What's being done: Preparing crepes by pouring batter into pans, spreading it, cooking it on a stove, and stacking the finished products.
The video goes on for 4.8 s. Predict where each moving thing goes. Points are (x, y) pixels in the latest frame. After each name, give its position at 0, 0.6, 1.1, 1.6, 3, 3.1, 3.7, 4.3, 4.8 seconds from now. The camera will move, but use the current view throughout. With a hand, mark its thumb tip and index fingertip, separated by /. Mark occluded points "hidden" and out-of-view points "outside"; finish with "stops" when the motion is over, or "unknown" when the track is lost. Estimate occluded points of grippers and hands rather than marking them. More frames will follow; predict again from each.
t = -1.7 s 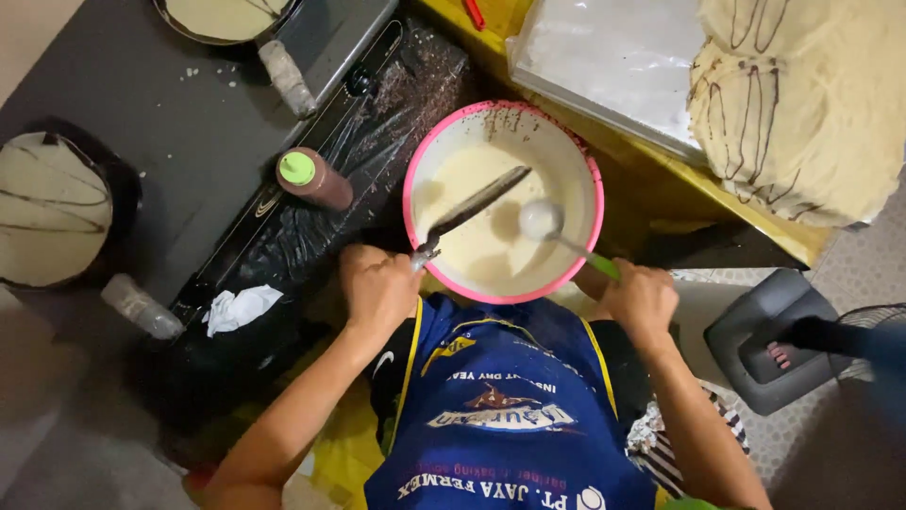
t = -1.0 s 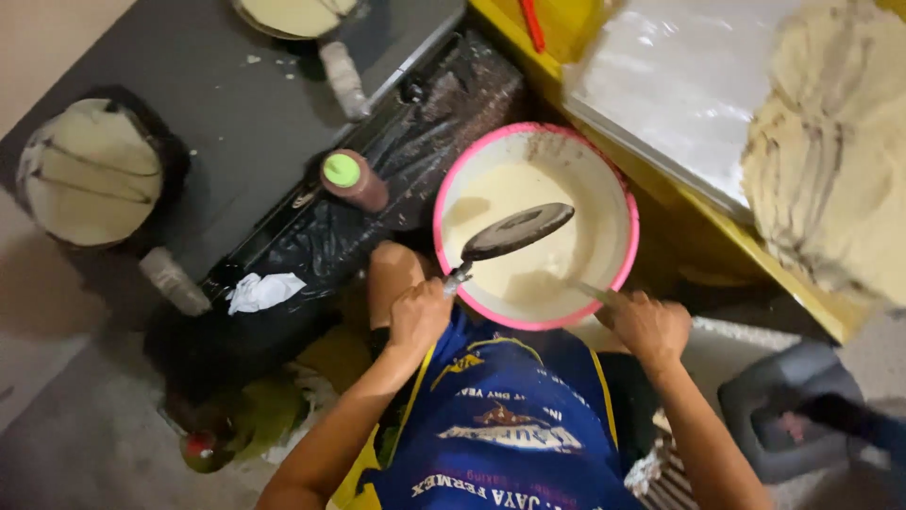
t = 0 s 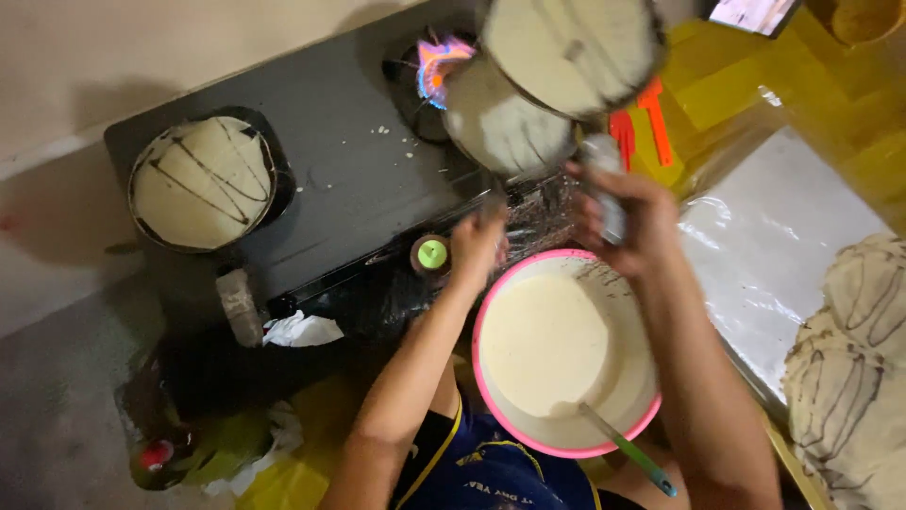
small frying pan with wrapped handle: (507, 120) (447, 112) stops
small frying pan with wrapped handle: (571, 50) (791, 332) outside (896, 231) (588, 379) (599, 379) (529, 299) (403, 271) (557, 341)
ladle with green handle: (617, 441) (617, 441) (617, 441) (617, 441) (617, 441) (617, 441) (617, 441) (617, 441) (623, 396)
chocolate squeeze bottle with green cap: (430, 256) (430, 256) (430, 256) (430, 256) (657, 404) (656, 462) (650, 347) (518, 286) (427, 245)
left hand: (501, 211)/(502, 238) (437, 204)/(486, 210) (480, 348)/(509, 378) (588, 403)/(582, 388) (528, 454)/(509, 453) (538, 455)/(516, 456) (488, 410)/(476, 415) (418, 428)/(405, 414) (497, 404)/(465, 406)
right hand: (598, 181)/(572, 171) (788, 461)/(777, 459) (880, 409)/outside (880, 372)/(892, 358) (614, 417)/(645, 380) (621, 450)/(647, 420) (619, 346)/(663, 323) (498, 321)/(522, 284) (659, 436)/(655, 434)

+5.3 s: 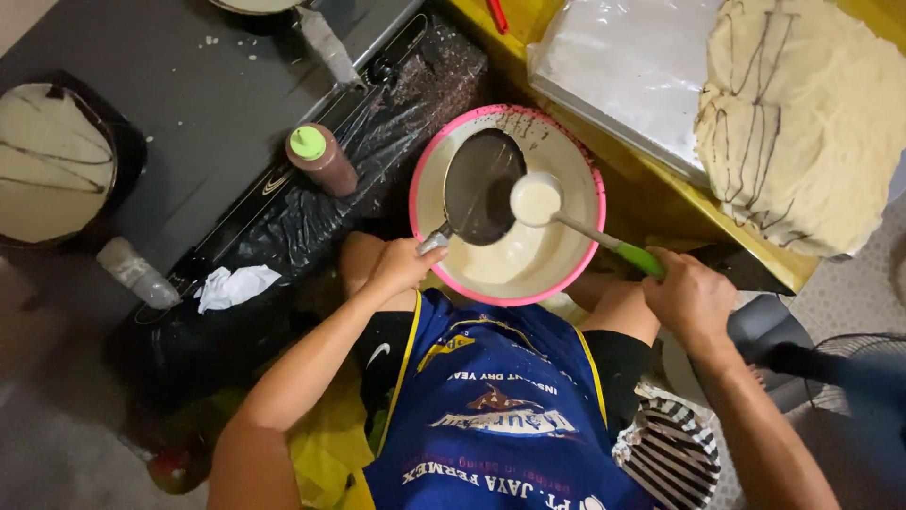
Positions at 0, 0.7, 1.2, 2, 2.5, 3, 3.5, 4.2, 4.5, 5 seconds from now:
small frying pan with wrapped handle: (486, 186) (469, 169) (531, 168) (558, 211) (497, 188) (468, 214) (434, 204) (41, 145) outside (43, 170)
small frying pan with wrapped handle: (48, 163) (48, 163) (48, 163) (48, 163) (48, 163) (48, 163) (48, 163) (57, 10) (382, 44) (811, 51)
ladle with green handle: (587, 231) (554, 166) (559, 205) (606, 216) (593, 238) (552, 268) (577, 273) stops
left hand: (446, 253)/(420, 265) (433, 245)/(438, 272) (496, 256)/(491, 276) (495, 298)/(477, 304) (441, 267)/(419, 262) (420, 276)/(411, 281) (434, 288)/(425, 303) (176, 244)/(197, 255) (95, 245)/(130, 254) (30, 291)/(93, 259)
right hand: (659, 282)/(654, 255) (626, 233)/(621, 197) (638, 275)/(627, 236) (662, 290)/(666, 256) (637, 287)/(640, 264) (594, 286)/(590, 274) (355, 268)/(348, 258) (91, 136)/(74, 138) (451, 196)/(420, 174) (727, 204)/(735, 194)

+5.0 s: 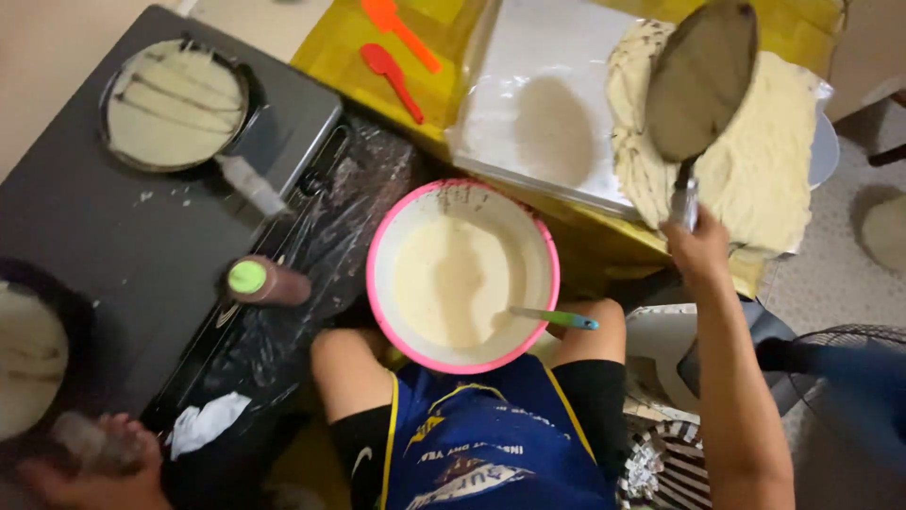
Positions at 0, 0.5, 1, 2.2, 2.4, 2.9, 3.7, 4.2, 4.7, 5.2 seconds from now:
small frying pan with wrapped handle: (701, 81) (690, 78) (341, 187) (505, 288) (508, 279) (377, 253) (404, 270) (445, 258) (437, 234) (441, 241)
ladle with green handle: (549, 316) (549, 316) (549, 316) (549, 316) (549, 316) (549, 316) (536, 299) (555, 274) (490, 263) (487, 246)
chocolate squeeze bottle with green cap: (269, 282) (269, 282) (269, 282) (544, 275) (573, 314) (491, 246) (285, 284) stops
left hand: (24, 472)/(84, 417) (298, 485)/(305, 473) (486, 333)/(460, 306) (476, 386)/(465, 404) (486, 377)/(472, 402) (386, 383)/(389, 402) (411, 397)/(395, 410) (413, 347)/(388, 358) (406, 314)/(405, 332) (418, 336)/(432, 355)
right hand: (669, 226)/(673, 215) (729, 181)/(742, 144) (469, 291)/(451, 300) (524, 299)/(526, 252) (538, 334)/(556, 297) (463, 249)/(493, 202) (583, 299)/(591, 308) (629, 287)/(632, 280) (575, 300)/(565, 269) (578, 282)/(564, 252)

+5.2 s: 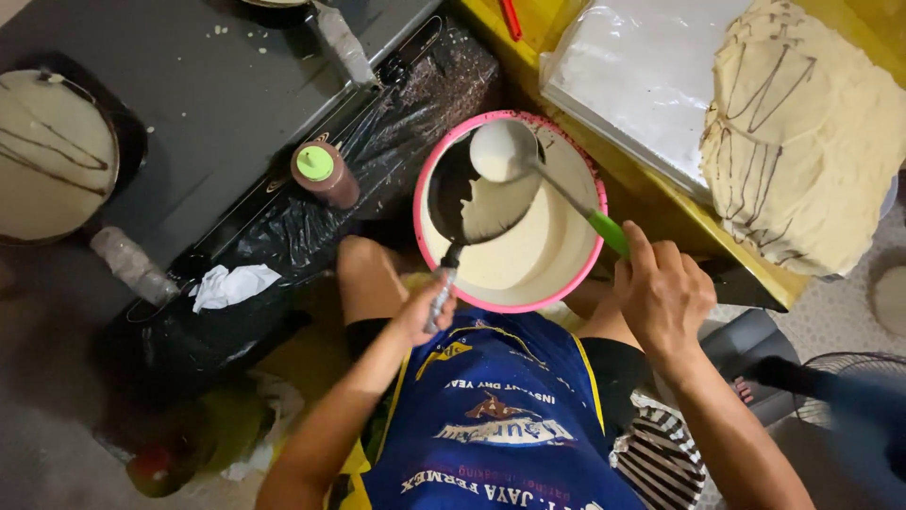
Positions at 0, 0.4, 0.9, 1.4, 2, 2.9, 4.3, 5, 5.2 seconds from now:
small frying pan with wrapped handle: (280, 4) (280, 4) (280, 4) (280, 4) (280, 4) (280, 4) (835, 95) (613, 35) (335, 101)
small frying pan with wrapped handle: (484, 184) (531, 180) (546, 212) (570, 216) (504, 207) (477, 186) outside stops
ladle with green handle: (559, 190) (558, 218) (594, 210) (623, 202) (608, 235) (552, 264) (598, 282) stops
chocolate squeeze bottle with green cap: (326, 174) (326, 174) (326, 174) (326, 174) (326, 174) (326, 174) (326, 174) (326, 174) (379, 189)
left hand: (444, 268)/(451, 291) (488, 267)/(484, 287) (489, 279)/(466, 287) (499, 299)/(483, 307) (446, 287)/(421, 284) (442, 284)/(424, 293) (426, 224)/(464, 251) (574, 259)/(549, 208) (448, 275)/(449, 265)
right hand: (632, 256)/(631, 222) (635, 286)/(629, 254) (638, 280)/(648, 257) (670, 289)/(678, 255) (647, 298)/(657, 278) (572, 225)/(577, 206) (781, 239)/(830, 198) (637, 198)/(605, 227) (438, 247)/(432, 282)

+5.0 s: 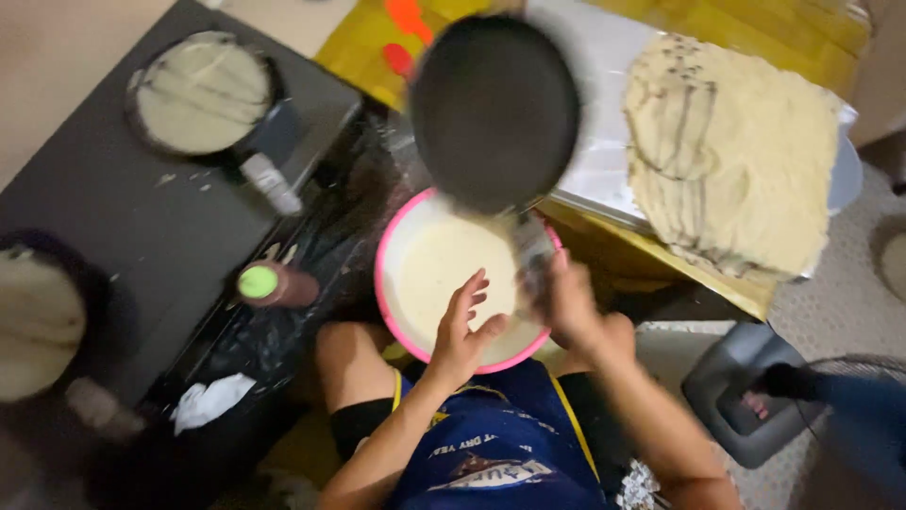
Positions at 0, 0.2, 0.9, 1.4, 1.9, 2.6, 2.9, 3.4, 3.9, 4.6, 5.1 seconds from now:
small frying pan with wrapped handle: (494, 113) (265, 224) (393, 293) (519, 296) (334, 256) (392, 289) (447, 274) (441, 258) (414, 241) (485, 255) (490, 274)
ladle with green handle: (544, 330) (544, 330) (544, 330) (544, 330) (544, 330) (539, 312) (545, 281) (539, 275) (506, 237) (517, 273) (549, 262)
chocolate squeeze bottle with green cap: (279, 285) (329, 288) (496, 298) (593, 333) (452, 250) (276, 272) stops
left hand: (510, 317)/(482, 271) (397, 358)/(399, 345) (387, 409)/(386, 434) (478, 384)/(469, 403) (358, 390)/(365, 396) (378, 423)/(369, 435) (414, 368)/(391, 386) (406, 331)/(398, 348) (387, 318)/(393, 346) (448, 325)/(455, 350) (441, 357)/(437, 376)
right hand: (563, 242)/(542, 274) (389, 327)/(392, 361) (462, 318)/(496, 263) (570, 334)/(594, 309) (439, 266)/(449, 213) (568, 316)/(576, 313) (590, 302)/(585, 299) (600, 323)/(595, 293) (571, 295)/(560, 263) (576, 333)/(570, 298) (598, 329)/(601, 302)

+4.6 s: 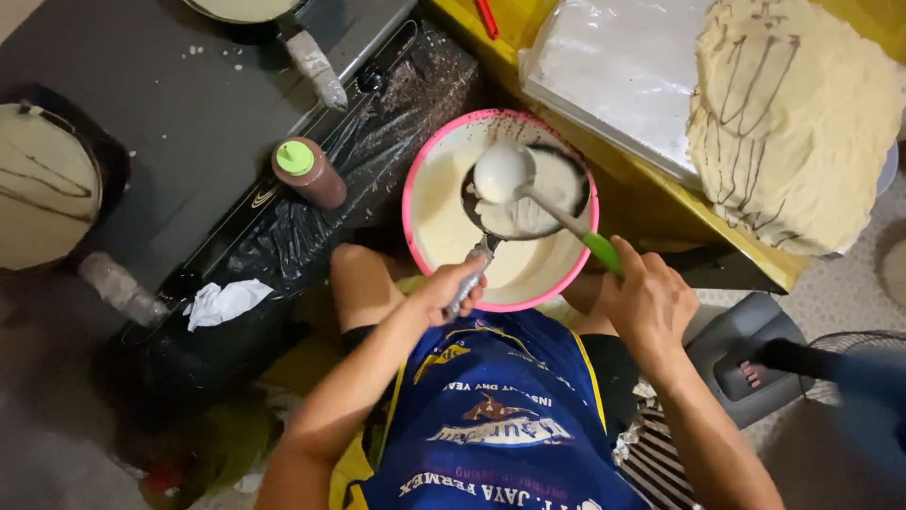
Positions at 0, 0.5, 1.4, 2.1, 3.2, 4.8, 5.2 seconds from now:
small frying pan with wrapped handle: (527, 191) (538, 211) (512, 207) (449, 230) outside outside outside
small frying pan with wrapped handle: (38, 187) (38, 187) (38, 187) (38, 187) (383, 79) (709, 18) (380, 84)
ladle with green handle: (558, 214) (600, 208) (564, 263) (498, 279) hidden (579, 281) (579, 281)
left hand: (480, 256)/(481, 283) (469, 286)/(460, 306) (419, 272)/(407, 278) (421, 293)/(421, 300) (78, 279)/(124, 280) outside/(702, 497) (451, 318)/(412, 266)
right hand: (618, 277)/(618, 241) (638, 279)/(646, 251) (605, 287)/(603, 296) (515, 263)/(507, 245) (470, 251)/(437, 218) (639, 193)/(647, 196) (467, 262)/(423, 284)

